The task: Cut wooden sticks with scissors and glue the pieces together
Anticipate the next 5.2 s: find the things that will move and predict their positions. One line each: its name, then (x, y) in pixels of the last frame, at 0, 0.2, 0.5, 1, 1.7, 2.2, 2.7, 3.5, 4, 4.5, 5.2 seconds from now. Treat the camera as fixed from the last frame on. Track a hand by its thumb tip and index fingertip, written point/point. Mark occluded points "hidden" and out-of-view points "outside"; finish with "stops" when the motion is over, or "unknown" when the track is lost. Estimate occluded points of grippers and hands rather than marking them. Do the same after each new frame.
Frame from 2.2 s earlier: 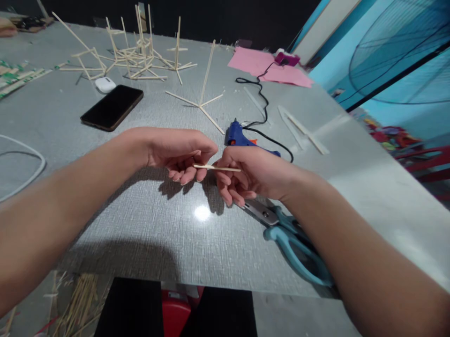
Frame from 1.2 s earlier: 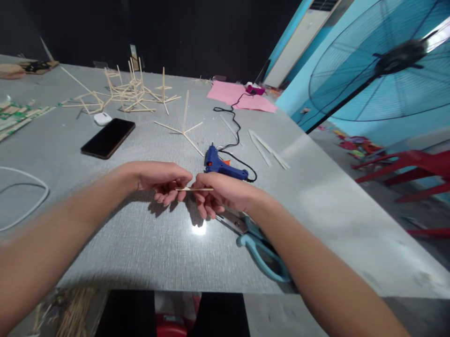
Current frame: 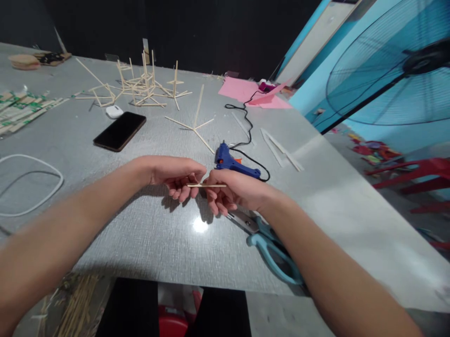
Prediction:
longer wooden stick: (212, 185) (211, 185) (211, 186) (212, 186) (207, 170) (204, 164) (202, 169) (212, 160) (207, 166) stops
short wooden stick: (195, 185) (195, 186) (196, 186) (196, 185) (198, 165) (175, 115) (177, 126) (203, 164) (199, 169) (200, 170) (203, 166)
left hand: (201, 185)/(193, 198) (203, 187)/(197, 199) (202, 187)/(198, 199) (199, 189)/(198, 197) (203, 167)/(195, 181) (179, 115)/(179, 134) (181, 130)/(180, 145) (212, 161)/(207, 177) (212, 163)/(209, 177) stops
right hand: (199, 183)/(211, 199) (196, 180)/(201, 200) (203, 186)/(211, 198) (207, 187)/(212, 199) (206, 179)/(211, 193) (206, 173)/(217, 190) (203, 180)/(227, 201) (214, 155)/(216, 174) (211, 157)/(214, 175) stops

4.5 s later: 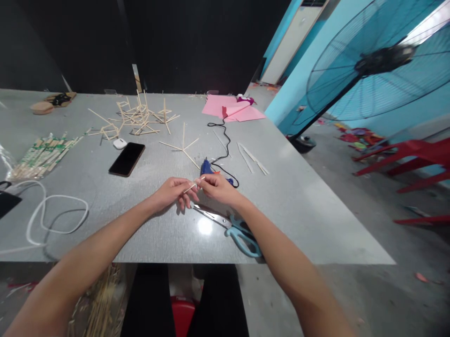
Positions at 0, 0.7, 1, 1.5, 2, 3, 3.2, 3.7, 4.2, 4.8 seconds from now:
light blue scissors: (233, 229) (233, 229) (233, 229) (233, 229) (233, 229) (228, 223) (230, 220) (180, 200) (183, 203) (183, 210)
longer wooden stick: (194, 185) (195, 183) (194, 183) (194, 182) (195, 180) (181, 167) (175, 166) (153, 178) (164, 181) (166, 187)
short wooden stick: (189, 188) (191, 185) (191, 185) (191, 183) (192, 182) (178, 168) (172, 167) (150, 180) (160, 183) (162, 188)
left hand: (196, 185)/(197, 193) (195, 184)/(195, 193) (194, 183)/(194, 192) (196, 182)/(193, 192) (195, 180)/(193, 190) (185, 172)/(185, 180) (176, 170)/(177, 178) (150, 179)/(157, 191) (155, 187)/(162, 195) (153, 195)/(158, 199)
right hand: (194, 181)/(199, 191) (193, 179)/(198, 190) (194, 179)/(198, 190) (194, 179)/(196, 189) (197, 173)/(196, 185) (243, 236)/(239, 229) (242, 229)/(243, 228) (173, 217)/(181, 204) (181, 227)/(185, 208) (182, 230)/(186, 210)

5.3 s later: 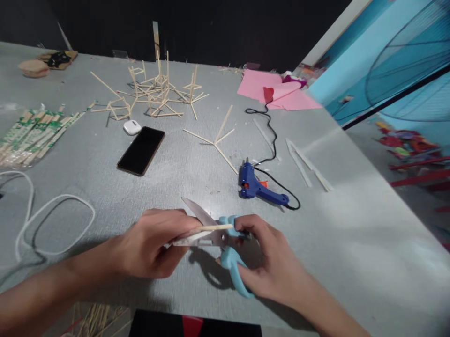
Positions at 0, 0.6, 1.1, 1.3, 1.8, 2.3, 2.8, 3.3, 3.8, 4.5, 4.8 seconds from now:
light blue scissors: (224, 243) (222, 244) (221, 242) (220, 241) (221, 240) (221, 240) (221, 237) (222, 231) (221, 232) (223, 239) (222, 238)
longer wooden stick: (213, 227) (211, 226) (208, 220) (205, 218) (205, 215) (206, 212) (205, 206) (205, 202) (202, 202) (201, 207) (201, 207)
short wooden stick: (202, 228) (202, 227) (201, 221) (199, 219) (199, 216) (200, 214) (200, 207) (199, 206) (197, 205) stops
left hand: (187, 240)/(200, 249) (186, 238)/(199, 247) (188, 231)/(195, 244) (187, 229)/(187, 244) (187, 224)/(180, 246) (188, 222)/(192, 237) (190, 214)/(193, 227) (194, 215)/(196, 230) (196, 214)/(201, 225) (196, 219)/(202, 231) (197, 219)/(203, 231)
right hand: (227, 253)/(234, 235) (228, 253)/(235, 237) (223, 255)/(235, 241) (222, 255)/(234, 241) (222, 256)/(236, 243) (220, 259)/(236, 244) (214, 258)/(234, 257) (214, 260)/(230, 258) (211, 261)/(231, 260) stops

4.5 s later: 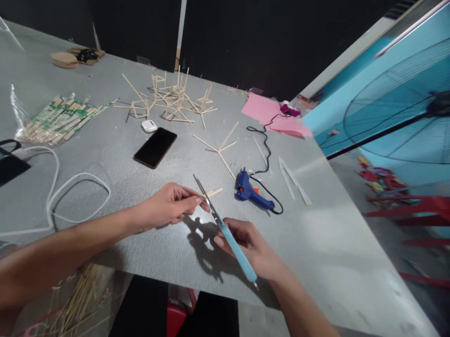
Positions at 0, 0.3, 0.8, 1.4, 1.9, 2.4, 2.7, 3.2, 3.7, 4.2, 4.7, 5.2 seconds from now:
light blue scissors: (221, 225) (222, 224) (226, 221) (232, 204) (208, 198) (214, 211) (214, 214) (215, 217) (215, 216) (214, 221) (215, 224) (216, 217)
longer wooden stick: (210, 194) (210, 194) (215, 189) (223, 171) (198, 168) (204, 183) (205, 184) (208, 186) (207, 187) (210, 190) (213, 190) (216, 186)
short wooden stick: (206, 195) (206, 194) (199, 183) (183, 180) hidden hidden hidden (171, 160) stops
left hand: (206, 202)/(209, 213) (207, 201)/(209, 213) (196, 191)/(195, 201) (181, 181)/(182, 177) (185, 171)/(186, 187) (191, 189)/(187, 191) (190, 192)/(187, 191) (190, 194)/(187, 192) (192, 196)/(187, 196) (191, 198)/(189, 199) (195, 202)/(189, 207) (203, 185)/(189, 208)
right hand: (210, 244)/(226, 245) (211, 242)/(226, 245) (216, 235)/(230, 241) (222, 208)/(223, 221) (195, 208)/(210, 216) (202, 225)/(218, 232) (202, 230)/(214, 237) (201, 233)/(214, 234) (200, 234)/(211, 233) (197, 242)/(216, 241) (201, 248)/(217, 239) (197, 233)/(215, 230)

